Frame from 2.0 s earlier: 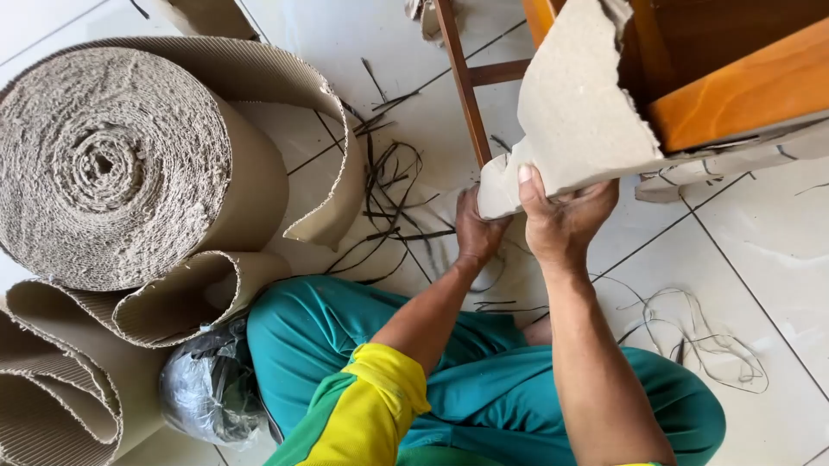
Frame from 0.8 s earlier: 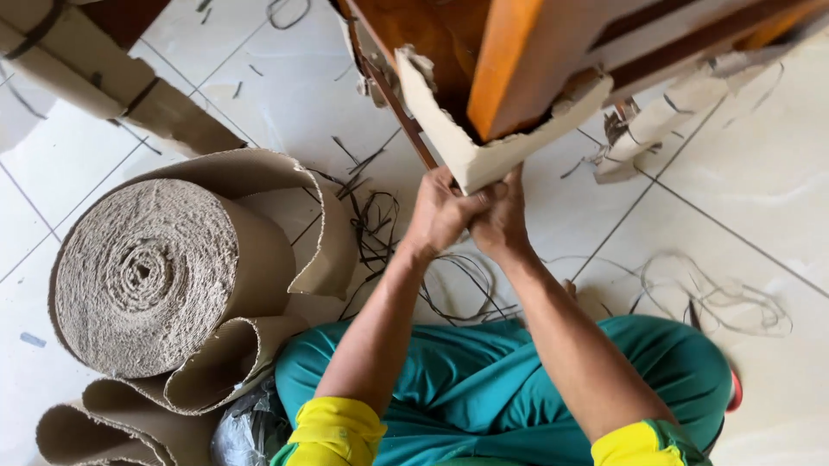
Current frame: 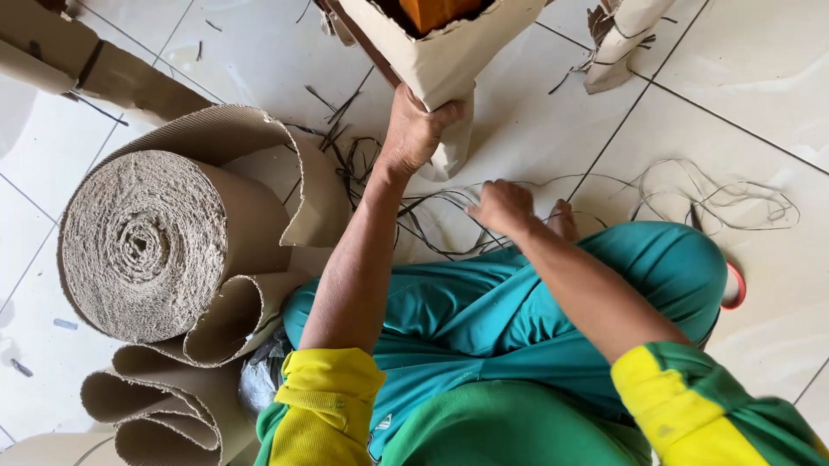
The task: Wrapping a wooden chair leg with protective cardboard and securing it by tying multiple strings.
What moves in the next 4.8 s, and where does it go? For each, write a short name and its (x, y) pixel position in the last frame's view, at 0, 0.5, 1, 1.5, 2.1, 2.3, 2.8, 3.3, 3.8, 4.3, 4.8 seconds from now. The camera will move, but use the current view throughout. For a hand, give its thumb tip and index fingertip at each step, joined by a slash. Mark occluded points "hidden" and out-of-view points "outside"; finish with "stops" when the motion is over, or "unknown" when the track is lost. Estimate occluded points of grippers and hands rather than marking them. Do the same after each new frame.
torn cardboard sheet: (447, 71) (434, 81) (432, 85) (432, 90) (440, 67) (437, 74) (420, 65) (426, 62) (425, 73) stops
black tying string: hidden hidden hidden (464, 192) (539, 138) (496, 134) (459, 89) (421, 91) (447, 125) (448, 130) (439, 123)
left hand: (457, 113)/(463, 97) (453, 115)/(452, 98) (455, 115)/(451, 98) (457, 117)/(453, 101) (463, 116)/(461, 84) (463, 117)/(459, 82) (458, 100)/(437, 81) (411, 113)/(411, 104) (425, 115)/(441, 127) (436, 125)/(450, 137) (438, 135)/(451, 132)
right hand: (468, 208)/(492, 201) (562, 152)/(556, 140) (452, 214)/(453, 205) (479, 203)/(478, 202) (546, 67)/(550, 47) (475, 70)/(466, 63) (426, 97)/(437, 86) (418, 107)/(464, 93) (464, 121)/(468, 85) (453, 160)/(446, 168) (450, 129)/(454, 116)

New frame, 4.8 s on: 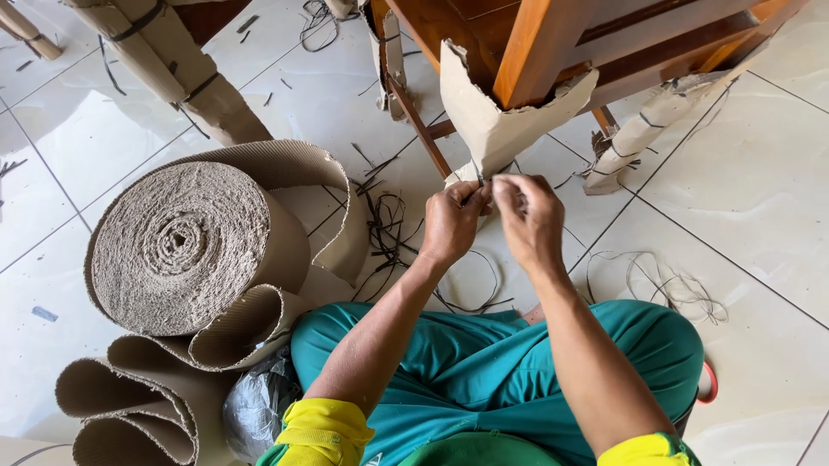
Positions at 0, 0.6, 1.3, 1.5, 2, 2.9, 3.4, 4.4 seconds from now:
left hand: (483, 189)/(493, 190) (471, 201)/(474, 188) (478, 182)/(482, 190) (477, 182)/(480, 188) (475, 185)/(482, 187) (479, 192)/(476, 182) (484, 189)/(486, 190) (479, 189)/(483, 192)
right hand: (495, 186)/(497, 179) (491, 178)/(484, 184) (490, 204)/(481, 204) (504, 189)/(501, 184) (503, 187)/(492, 186) (489, 185)/(486, 188) (499, 196)/(499, 200) (487, 186)/(486, 182)

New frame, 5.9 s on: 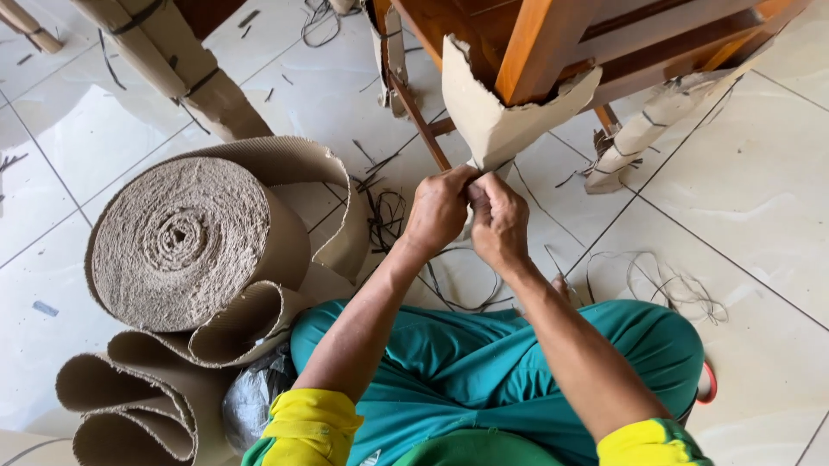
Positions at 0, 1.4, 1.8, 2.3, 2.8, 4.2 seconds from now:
black tying string: (477, 172) (482, 163) (497, 166) (506, 165) (497, 174) (487, 159)
left hand: (470, 184)/(482, 177) (474, 179)/(480, 180) (427, 189)/(428, 173) (488, 186)/(483, 195) (486, 192)/(489, 207) (485, 174)/(479, 176)
right hand: (472, 181)/(464, 193) (507, 175)/(498, 189) (509, 175)/(507, 186) (539, 165)/(531, 180) (514, 176)/(510, 196) (503, 183)/(482, 182)

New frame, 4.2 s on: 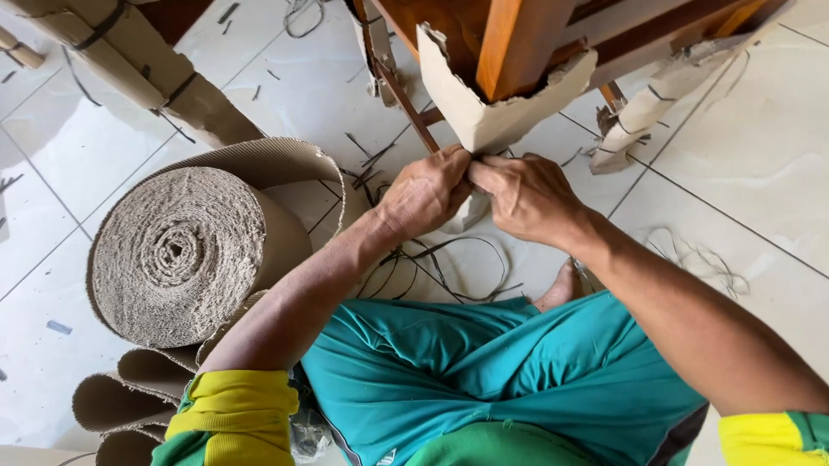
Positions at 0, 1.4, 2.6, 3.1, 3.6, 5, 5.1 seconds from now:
black tying string: (475, 157) (479, 171) (476, 171) (477, 168) (478, 165) (471, 173) (471, 169)
left hand: (474, 174)/(468, 177) (473, 187)/(455, 170) (452, 161)/(462, 166) (473, 175)/(472, 181) (456, 175)/(457, 180) (455, 175)/(457, 174) (462, 179)/(459, 179)
right hand: (494, 181)/(473, 181) (509, 166)/(495, 175) (507, 177)/(500, 189) (490, 180)/(484, 192) (637, 197)/(625, 191) (505, 163)/(502, 173) (499, 166)/(502, 174)

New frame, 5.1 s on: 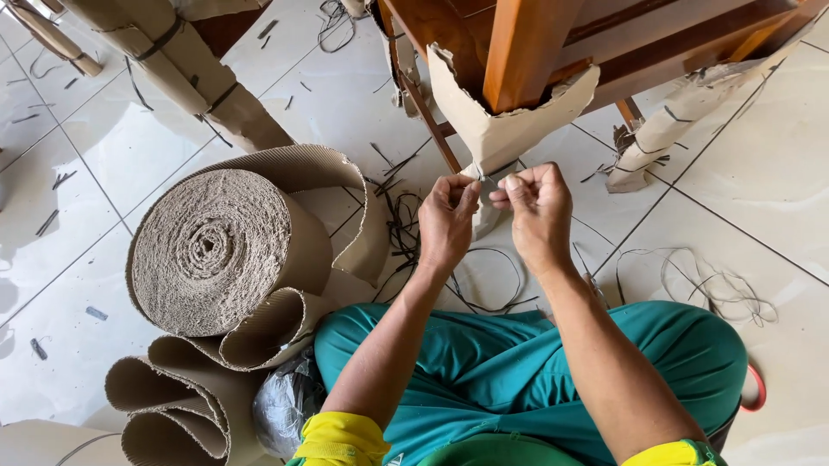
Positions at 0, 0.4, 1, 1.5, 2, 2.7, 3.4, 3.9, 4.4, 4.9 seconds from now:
left hand: (477, 186)/(474, 186) (480, 194)/(484, 203) (488, 191)/(485, 202) (486, 193)/(485, 204) (487, 196)/(483, 200) (468, 198)/(468, 202) (485, 203)/(485, 209) (489, 200)/(487, 207) (480, 210)/(482, 206) (478, 199)/(480, 201)
right hand: (513, 175)/(515, 183) (512, 182)/(495, 186) (509, 177)/(503, 191) (511, 183)/(507, 202) (488, 201)/(491, 212) (517, 200)/(505, 202) (509, 203)/(502, 205) (508, 205)/(505, 205) (494, 195)/(493, 197) (488, 207)/(491, 213)

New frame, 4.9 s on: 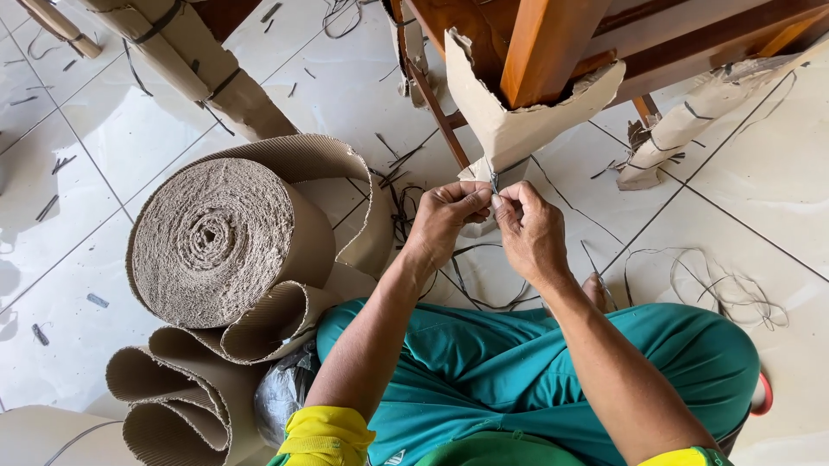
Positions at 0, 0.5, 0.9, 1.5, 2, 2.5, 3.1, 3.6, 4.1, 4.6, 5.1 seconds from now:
torn cardboard sheet: (506, 136) (506, 136) (506, 136) (506, 136) (506, 136) (506, 136) (506, 136) (506, 136) (492, 171) (480, 181) (473, 180)
left hand: (488, 189)/(490, 191) (493, 181)/(488, 190) (489, 180)/(487, 186) (480, 180)/(470, 167) (478, 176)/(463, 162) (461, 169)/(453, 161) (482, 172)/(489, 196) (468, 178)/(457, 159) (520, 205)/(494, 183) (524, 207)/(502, 190) (518, 212)/(501, 196)
right hand: (499, 198)/(501, 205) (500, 178)/(503, 183) (501, 180)/(501, 182) (499, 182)/(495, 184) (514, 180)/(511, 179) (522, 176)/(518, 182) (507, 170)/(507, 186) (547, 171)/(549, 165) (468, 227)/(497, 193) (487, 206)/(495, 190) (475, 220)/(490, 199)

